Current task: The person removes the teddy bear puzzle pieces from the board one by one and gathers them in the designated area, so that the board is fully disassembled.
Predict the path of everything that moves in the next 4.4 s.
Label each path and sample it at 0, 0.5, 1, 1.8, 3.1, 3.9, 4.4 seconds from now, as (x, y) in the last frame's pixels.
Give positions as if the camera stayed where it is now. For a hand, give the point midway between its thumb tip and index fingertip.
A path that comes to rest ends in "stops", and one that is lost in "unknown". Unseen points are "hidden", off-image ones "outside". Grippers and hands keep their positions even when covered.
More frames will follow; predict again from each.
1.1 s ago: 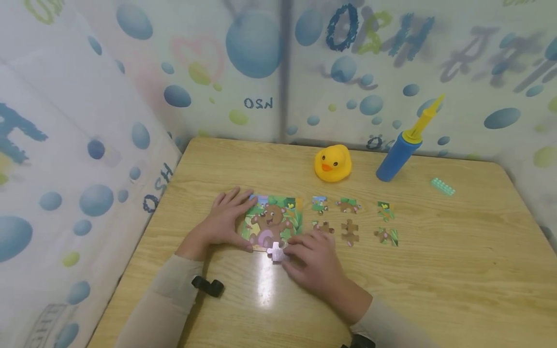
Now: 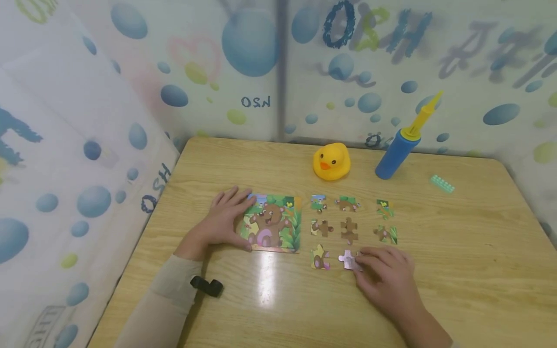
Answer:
right hand: (350, 268) (351, 267) (343, 261) (288, 247) (281, 240) stops

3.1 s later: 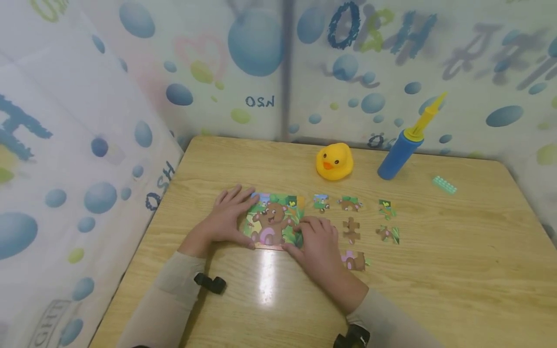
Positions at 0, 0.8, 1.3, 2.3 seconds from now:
green leafy corner puzzle piece: (292, 236) (290, 237) (290, 240) (372, 255)
right hand: (284, 239) (281, 239) (282, 242) (369, 259)

